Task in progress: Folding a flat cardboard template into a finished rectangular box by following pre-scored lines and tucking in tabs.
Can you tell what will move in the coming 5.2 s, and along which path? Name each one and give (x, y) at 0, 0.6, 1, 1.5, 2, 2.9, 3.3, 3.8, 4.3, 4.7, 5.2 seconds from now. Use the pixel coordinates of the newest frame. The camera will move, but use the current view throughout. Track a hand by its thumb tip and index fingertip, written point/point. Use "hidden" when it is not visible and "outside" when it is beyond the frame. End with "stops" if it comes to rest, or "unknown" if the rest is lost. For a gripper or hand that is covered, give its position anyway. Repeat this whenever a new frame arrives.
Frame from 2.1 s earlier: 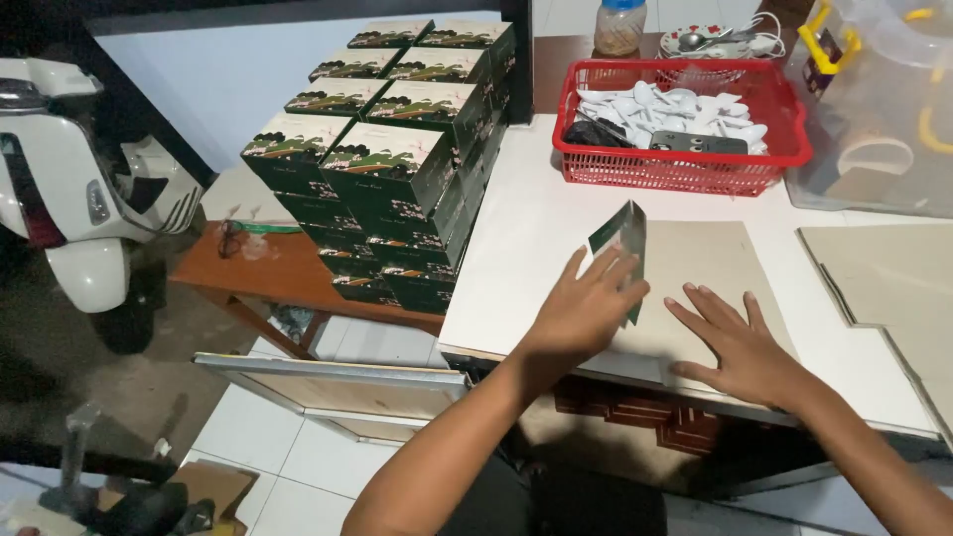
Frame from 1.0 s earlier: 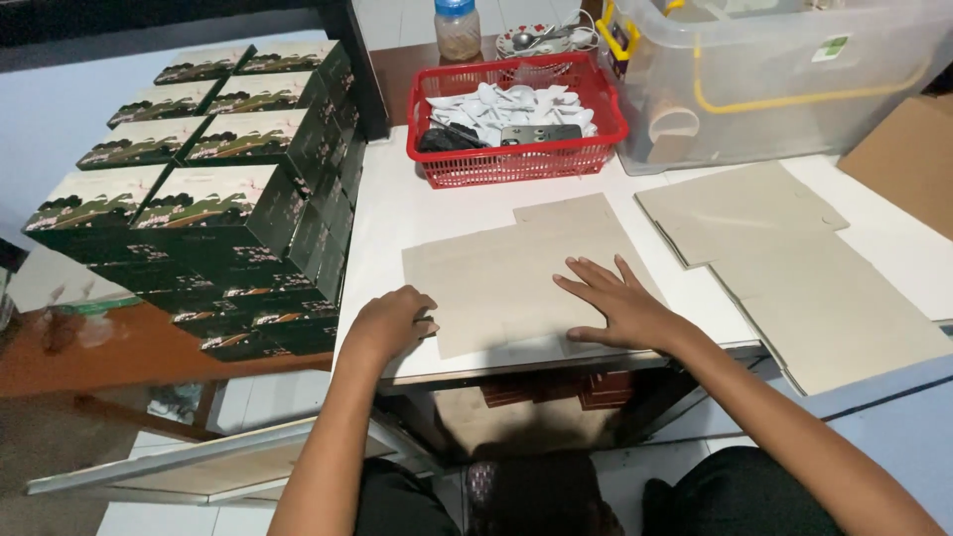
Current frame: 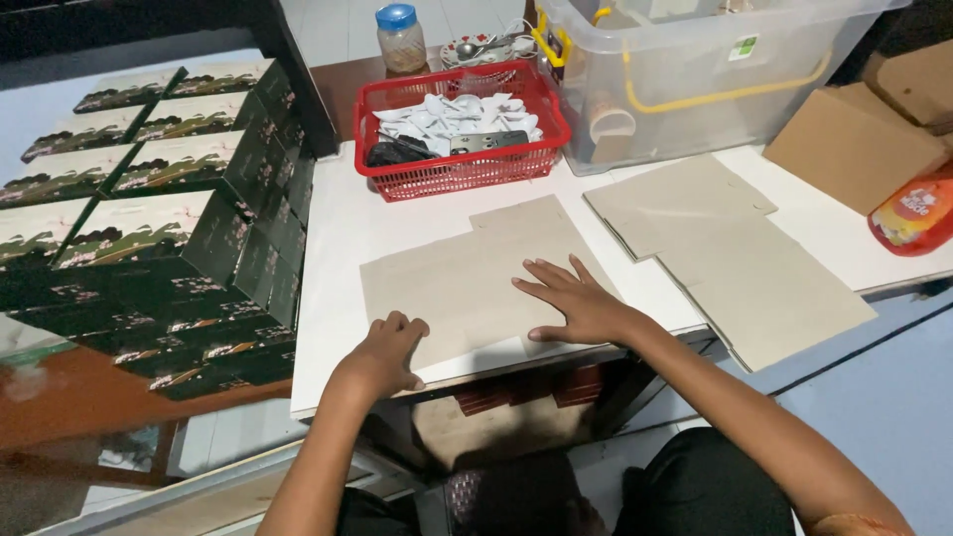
left hand: (420, 384)/(422, 341) (412, 371)/(419, 337) (416, 365)/(420, 335) (415, 366)/(419, 340) (416, 359)/(421, 339) (422, 364)/(424, 337) (407, 335)/(420, 326) (405, 330)/(408, 318) (418, 329)/(437, 299) (435, 308)/(426, 288) (450, 313)/(436, 289)
right hand: (524, 339)/(514, 286) (522, 338)/(512, 285) (523, 338)/(512, 286) (523, 338)/(513, 285) (523, 339)/(513, 286) (525, 338)/(514, 286) (525, 338)/(514, 286) (521, 341)/(509, 295) (475, 400)/(452, 338) (470, 392)/(453, 334) (487, 357)/(474, 324)

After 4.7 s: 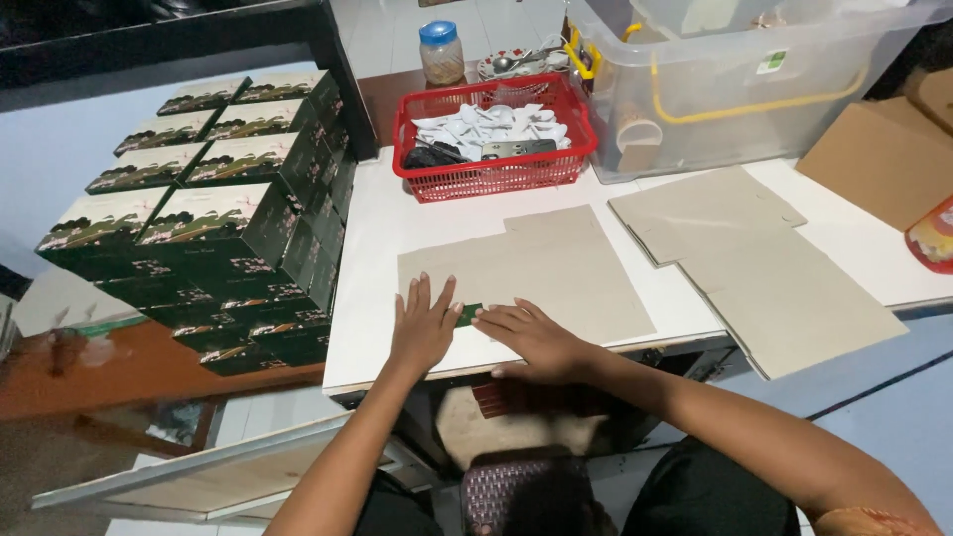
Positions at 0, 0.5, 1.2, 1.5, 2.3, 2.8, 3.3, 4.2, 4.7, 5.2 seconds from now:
left hand: (458, 300)/(452, 282) (472, 306)/(461, 284) (476, 313)/(482, 286) (506, 322)/(511, 299) (487, 318)/(502, 283) (539, 327)/(540, 298) (538, 328)/(543, 300) (541, 322)/(548, 301) (518, 313)/(519, 288) (487, 307)/(484, 281)
right hand: (487, 380)/(475, 326) (505, 349)/(495, 318) (519, 318)/(513, 317) (515, 334)/(510, 320) (559, 303)/(548, 268) (557, 306)/(545, 298) (606, 344)/(573, 303) (550, 328)/(549, 298) (555, 311)/(546, 285) (563, 310)/(560, 285)

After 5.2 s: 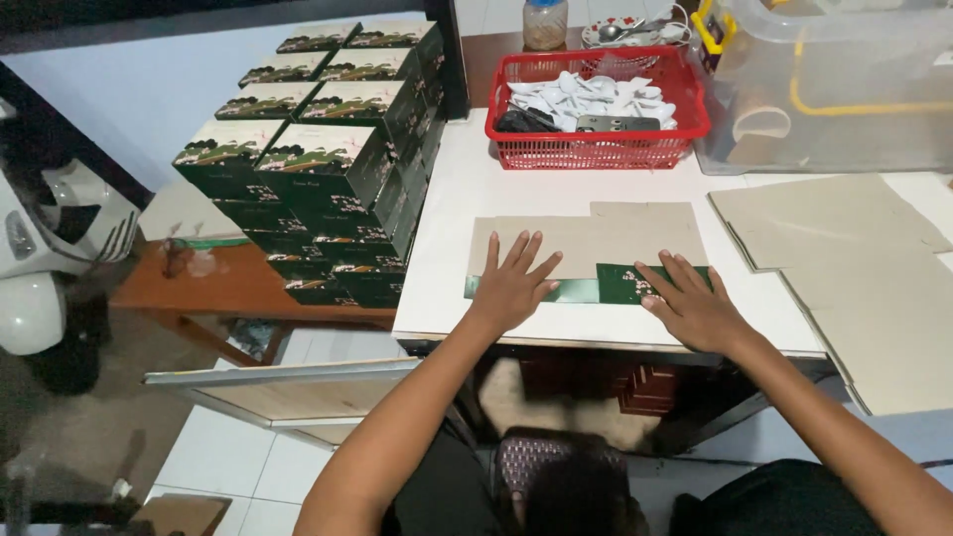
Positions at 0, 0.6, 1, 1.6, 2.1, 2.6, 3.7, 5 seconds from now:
green and beige cardboard box template: (590, 255) (595, 256) (588, 257) (582, 255) (568, 283) (563, 302) (610, 263) (616, 253)
left hand: (562, 280)/(562, 254) (540, 288)/(531, 264) (557, 293)/(537, 260) (584, 315)/(562, 291) (545, 276)/(541, 259) (542, 271)/(550, 254) (504, 267)/(509, 241) (532, 302)/(517, 249)
right hand: (639, 297)/(639, 272) (630, 278)/(631, 252) (623, 266)/(626, 235) (583, 304)/(591, 266) (597, 344)/(591, 297) (569, 385)/(539, 330) (577, 318)/(571, 317) (524, 237)/(522, 212)

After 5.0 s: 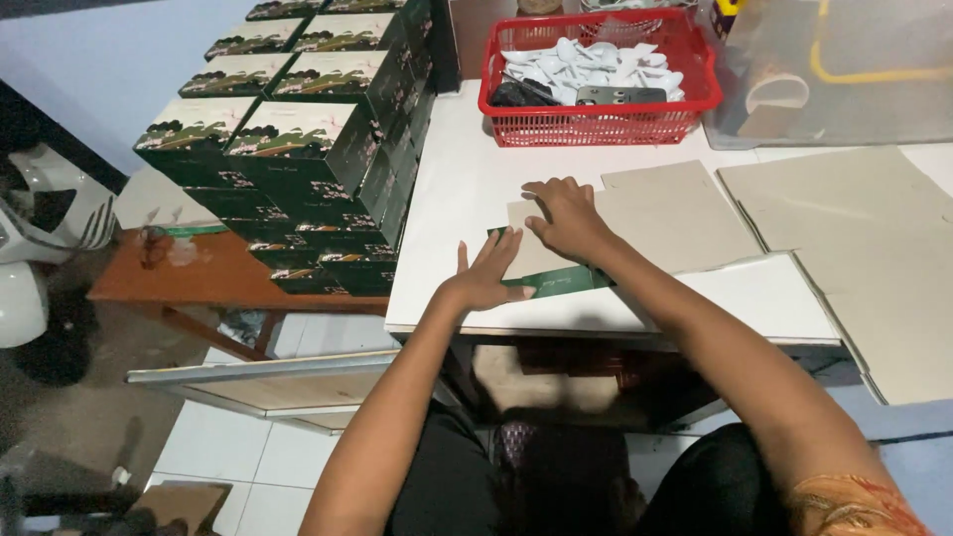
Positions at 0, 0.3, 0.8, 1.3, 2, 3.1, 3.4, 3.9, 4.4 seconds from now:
green and beige cardboard box template: (625, 235) (624, 230) (636, 249) (633, 250) (618, 256) (594, 282) (594, 282) (592, 275) (585, 278)
left hand: (538, 291)/(519, 234) (536, 290)/(509, 219) (560, 277)/(536, 232) (598, 279)/(571, 232) (581, 295)/(559, 224) (591, 286)/(586, 245) (593, 285)/(585, 241) (591, 268)/(595, 237) (600, 267)/(596, 246)
right hand: (527, 221)/(524, 194) (537, 247)/(535, 240) (574, 217)/(566, 209) (590, 242)/(585, 187) (585, 251)/(588, 226) (611, 246)/(603, 200) (614, 227)/(607, 185) (620, 261)/(604, 254) (668, 219)/(663, 187)

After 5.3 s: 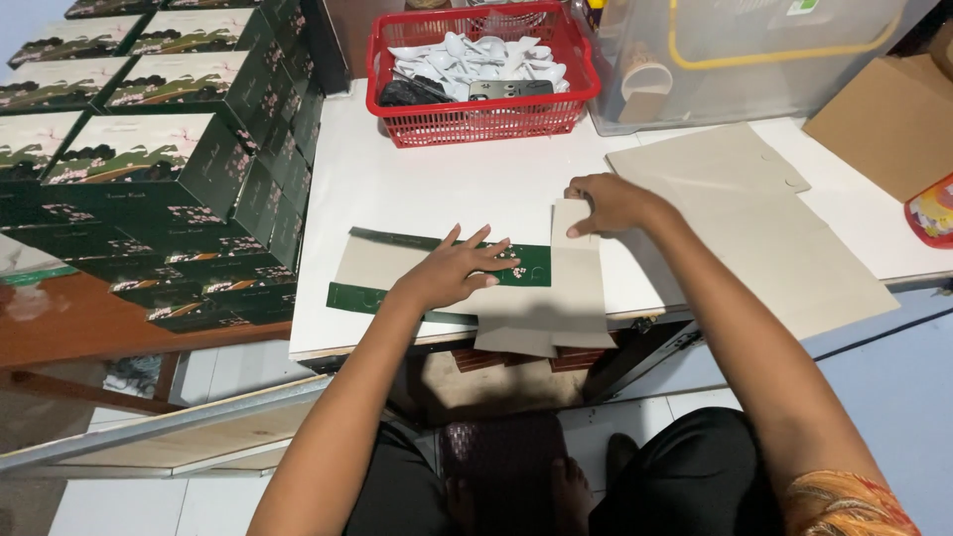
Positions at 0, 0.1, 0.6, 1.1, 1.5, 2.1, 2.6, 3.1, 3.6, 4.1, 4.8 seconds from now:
green and beige cardboard box template: (484, 286) (487, 291) (461, 341) (467, 272) (451, 271) (462, 272) (452, 269) (457, 272) (450, 275) (439, 251) (443, 244)
left hand: (500, 282)/(520, 263) (499, 282)/(514, 260) (487, 338)/(510, 277) (498, 283)/(520, 260) (522, 297)/(529, 268) (512, 325)/(521, 264) (501, 298)/(462, 310) (523, 339)/(478, 306) (558, 358)/(516, 291) (504, 263)/(500, 271) (500, 259)/(504, 280)
right hand: (568, 230)/(573, 205) (570, 232)/(573, 218) (561, 292)/(531, 238) (563, 300)/(543, 284) (543, 338)/(515, 316) (536, 326)/(511, 266) (504, 333)/(497, 244) (509, 276)/(507, 253) (532, 267)/(522, 240) (519, 269)/(522, 272) (513, 264)/(511, 279)

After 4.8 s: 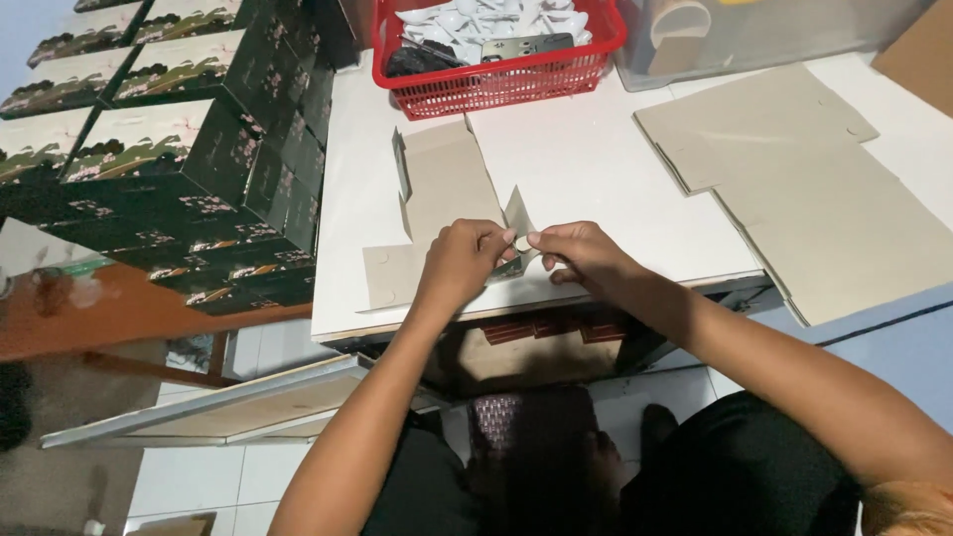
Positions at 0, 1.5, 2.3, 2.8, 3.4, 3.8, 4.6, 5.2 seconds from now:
green and beige cardboard box template: (451, 220) (456, 217) (456, 212) (461, 211) (464, 210) (464, 211) (464, 217) (504, 205)
left hand: (510, 234)/(515, 256) (506, 233)/(513, 255) (512, 244)/(520, 244) (507, 247)/(517, 242) (519, 254)/(524, 237) (526, 259)/(522, 230) (532, 266)/(546, 236) (487, 280)/(503, 266)
right hand: (528, 238)/(526, 254) (529, 240)/(530, 261) (530, 246)/(527, 260) (530, 244)/(526, 257) (532, 244)/(530, 253) (527, 236)/(523, 249) (530, 228)/(533, 207) (501, 282)/(503, 254)

